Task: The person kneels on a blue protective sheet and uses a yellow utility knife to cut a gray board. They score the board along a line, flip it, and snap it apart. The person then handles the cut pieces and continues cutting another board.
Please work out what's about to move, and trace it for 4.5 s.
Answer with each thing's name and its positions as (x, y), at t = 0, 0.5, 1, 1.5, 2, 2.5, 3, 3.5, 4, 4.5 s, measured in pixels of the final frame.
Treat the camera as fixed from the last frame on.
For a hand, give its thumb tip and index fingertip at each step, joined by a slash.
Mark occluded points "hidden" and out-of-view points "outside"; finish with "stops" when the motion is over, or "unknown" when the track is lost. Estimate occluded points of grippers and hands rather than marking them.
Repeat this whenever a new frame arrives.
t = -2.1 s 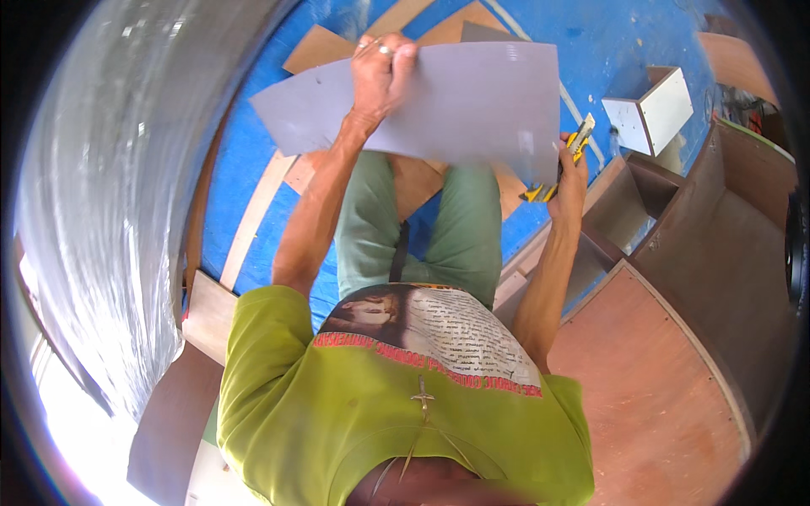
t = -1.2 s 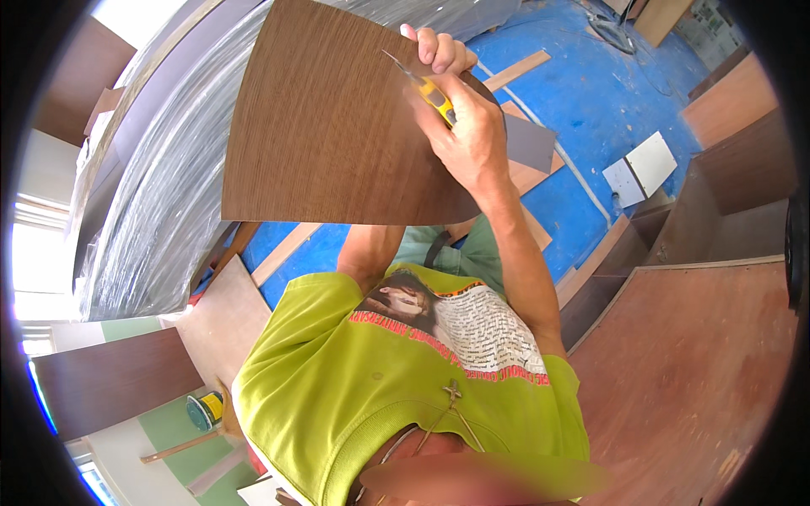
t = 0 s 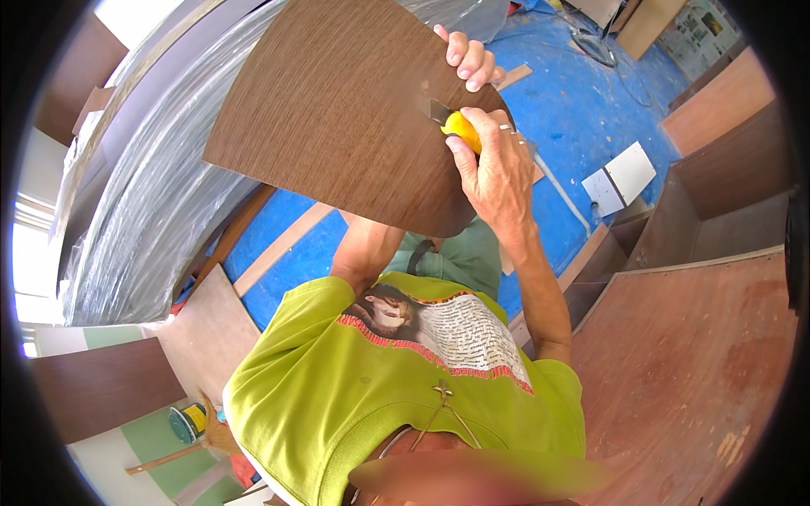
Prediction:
brown wood-grain laminate sheet with gray back: (358, 116) (362, 109) (351, 126) (444, 63) (476, 65) (482, 74) (489, 78) (495, 80) (529, 73) (553, 67)
yellow utility knife: (462, 129) (472, 122) (523, 109) (564, 106) (573, 91) (558, 107) (572, 118) (629, 113) (585, 124) (592, 107)
left hand: (435, 33)/(451, 65) (449, 39)/(463, 68) (422, 21)/(441, 65) (405, 93)/(409, 69) (447, 95)/(454, 84) (439, 72)/(442, 58) (442, 72)/(446, 62) (444, 78)/(449, 67) (488, 103)/(478, 86) (504, 136)/(505, 105)
right hand: (449, 141)/(467, 111) (461, 132)/(477, 104) (488, 107)/(496, 102) (538, 92)/(545, 103) (547, 73)/(558, 76) (537, 108)/(567, 91) (551, 122)/(579, 102) (609, 107)/(639, 99) (562, 99)/(578, 88) (575, 90)/(567, 92)

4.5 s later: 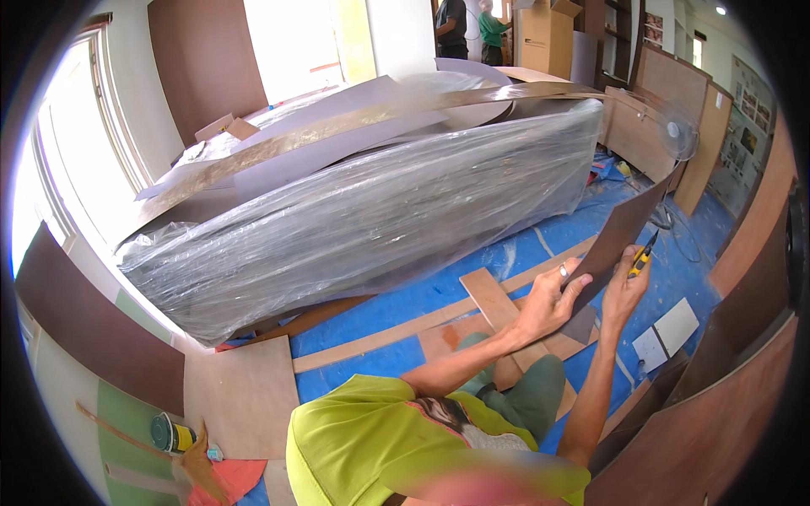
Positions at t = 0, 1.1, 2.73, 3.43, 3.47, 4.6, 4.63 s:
brown wood-grain laminate sheet with gray back: (618, 234) (579, 244) (389, 1) (40, 218) (37, 222) stops
yellow utility knife: (640, 261) (629, 318) (596, 180) (230, 256) (219, 254) (94, 232) (95, 233)
left hand: (585, 279)/(588, 259) (564, 249)/(562, 241) outside/(345, 34) unknown
right hand: (630, 249)/(625, 252) (627, 297)/(622, 298) (572, 156)/(574, 164) (209, 254)/(208, 258) (196, 256)/(196, 259) (85, 224)/(88, 225) (84, 226)/(88, 227)

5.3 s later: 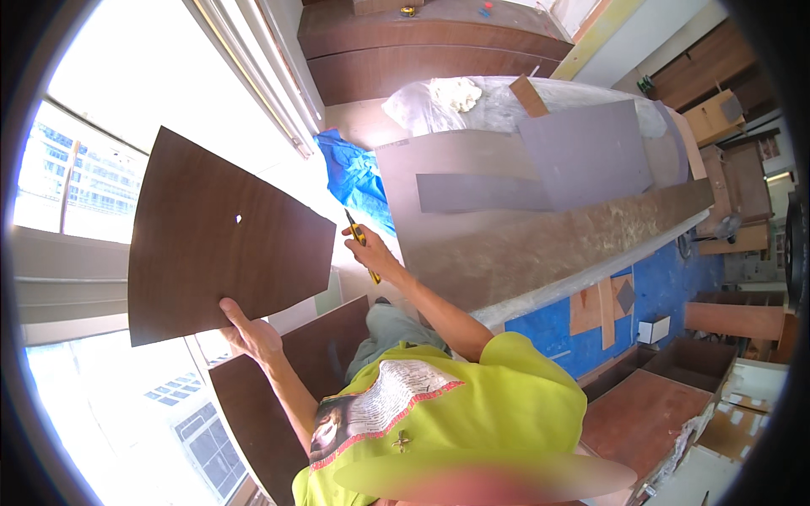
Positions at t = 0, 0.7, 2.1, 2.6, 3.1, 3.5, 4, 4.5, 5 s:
brown wood-grain laminate sheet with gray back: (225, 240) (221, 179) outside outside outside outside outside outside (475, 2)
yellow utility knife: (361, 243) (332, 156) (440, 14) (509, 11) (515, 5) stops
left hand: (223, 301)/(210, 287) (207, 191)/(202, 187) outside outside outside outside outside outside outside
right hand: (348, 244)/(345, 236) (330, 164)/(332, 166) (442, 30)/(451, 30) (504, 28)/(515, 28) (518, 25)/(522, 30) (529, 25)/(524, 26) (526, 21)/(523, 22) (525, 27)/(519, 27) (534, 18)/(533, 19)

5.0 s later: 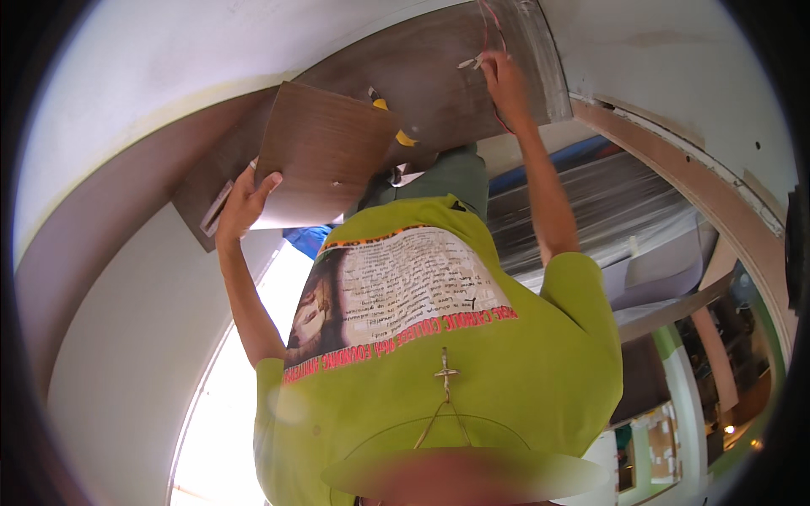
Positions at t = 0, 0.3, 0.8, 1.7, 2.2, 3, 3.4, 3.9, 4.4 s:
brown wood-grain laminate sheet with gray back: (323, 154) (336, 166) (345, 183) (342, 136) (350, 133) stops
thin red wire with white taped end: (485, 40) (483, 29) (474, 29) (491, 17) (485, 18) (482, 17) (479, 22) (475, 30) (476, 28)
left hand: (281, 173)/(274, 154) (296, 197)/(288, 180) (314, 212)/(308, 198) (415, 57)/(406, 47) (456, 50)/(452, 56) (445, 67)/(448, 64) (425, 55)/(434, 65) (448, 67)/(451, 79) (455, 66)/(456, 70)
right hand: (480, 64)/(482, 54) (469, 67)/(462, 59) (446, 64)/(447, 64) (476, 43)/(467, 43) (458, 62)/(454, 49) (449, 58)/(439, 53) (448, 68)/(437, 59) (454, 65)/(446, 64) (458, 65)/(458, 67)

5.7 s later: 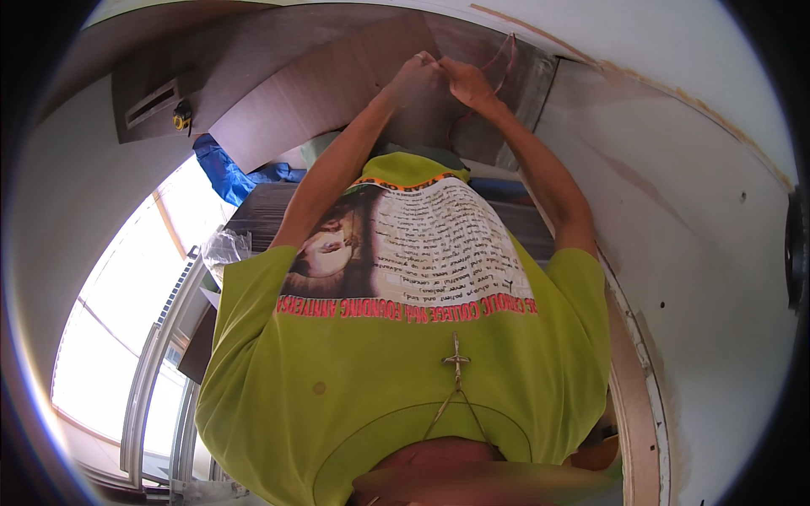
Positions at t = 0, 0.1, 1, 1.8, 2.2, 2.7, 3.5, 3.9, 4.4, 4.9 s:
brown wood-grain laminate sheet with gray back: (323, 91) (323, 91) (300, 91) (384, 125) (411, 78) (382, 87) (404, 69) (379, 53) (379, 44) (385, 58)
thin red wire with white taped end: (491, 59) (492, 60) (496, 59) (499, 57) (503, 45) (495, 57) (493, 55) stops
left hand: (437, 65)/(437, 68) (440, 64)/(438, 67) (365, 47)/(354, 28) (384, 104)/(406, 94) (419, 49)/(433, 45) (412, 141)/(428, 121) (425, 101)/(449, 94) (436, 67)/(449, 62) (435, 64)/(454, 58) (427, 74)/(431, 91)
right hand: (447, 74)/(442, 67) (448, 74)/(446, 68) (443, 67)/(439, 62) (459, 84)/(455, 82) (475, 67)/(464, 60) (455, 96)/(451, 94) (446, 90)/(442, 83) (447, 78)/(440, 75) (451, 76)/(445, 71) (445, 83)/(441, 80)

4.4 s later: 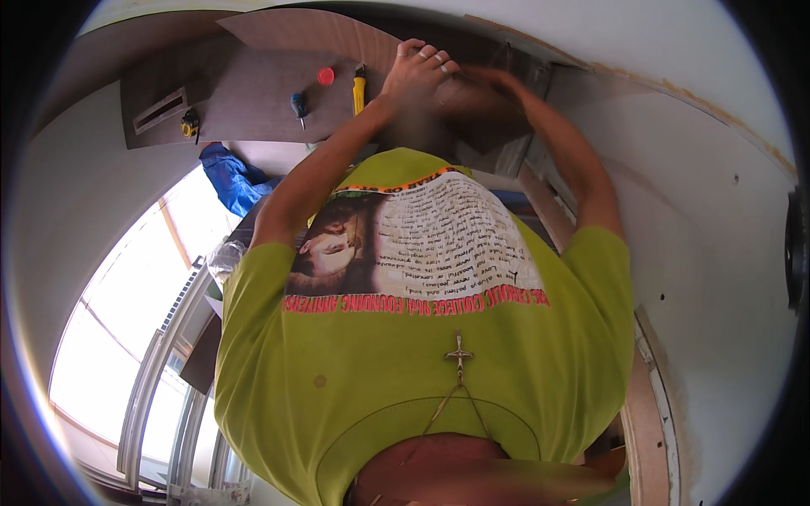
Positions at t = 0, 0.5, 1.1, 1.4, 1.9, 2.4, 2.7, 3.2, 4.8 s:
brown wood-grain laminate sheet with gray back: (380, 53) (387, 68) (394, 68) (404, 61) (405, 72) (409, 84) (391, 84) (401, 82) (421, 72)
left hand: (435, 74)/(453, 67) (427, 84)/(432, 101) (443, 87)/(454, 92) (440, 112)/(440, 87) (441, 111)/(441, 95) (441, 107)/(447, 102) (440, 112)/(448, 110) (440, 100)/(445, 99) (445, 106)/(445, 91)
right hand: (451, 86)/(445, 81) (445, 93)/(441, 90) (452, 92)/(448, 90) (454, 98)/(449, 95) (458, 98)/(449, 94) (455, 105)/(454, 101) (458, 107)/(454, 103) (461, 108)/(454, 103) (447, 90)/(449, 88)

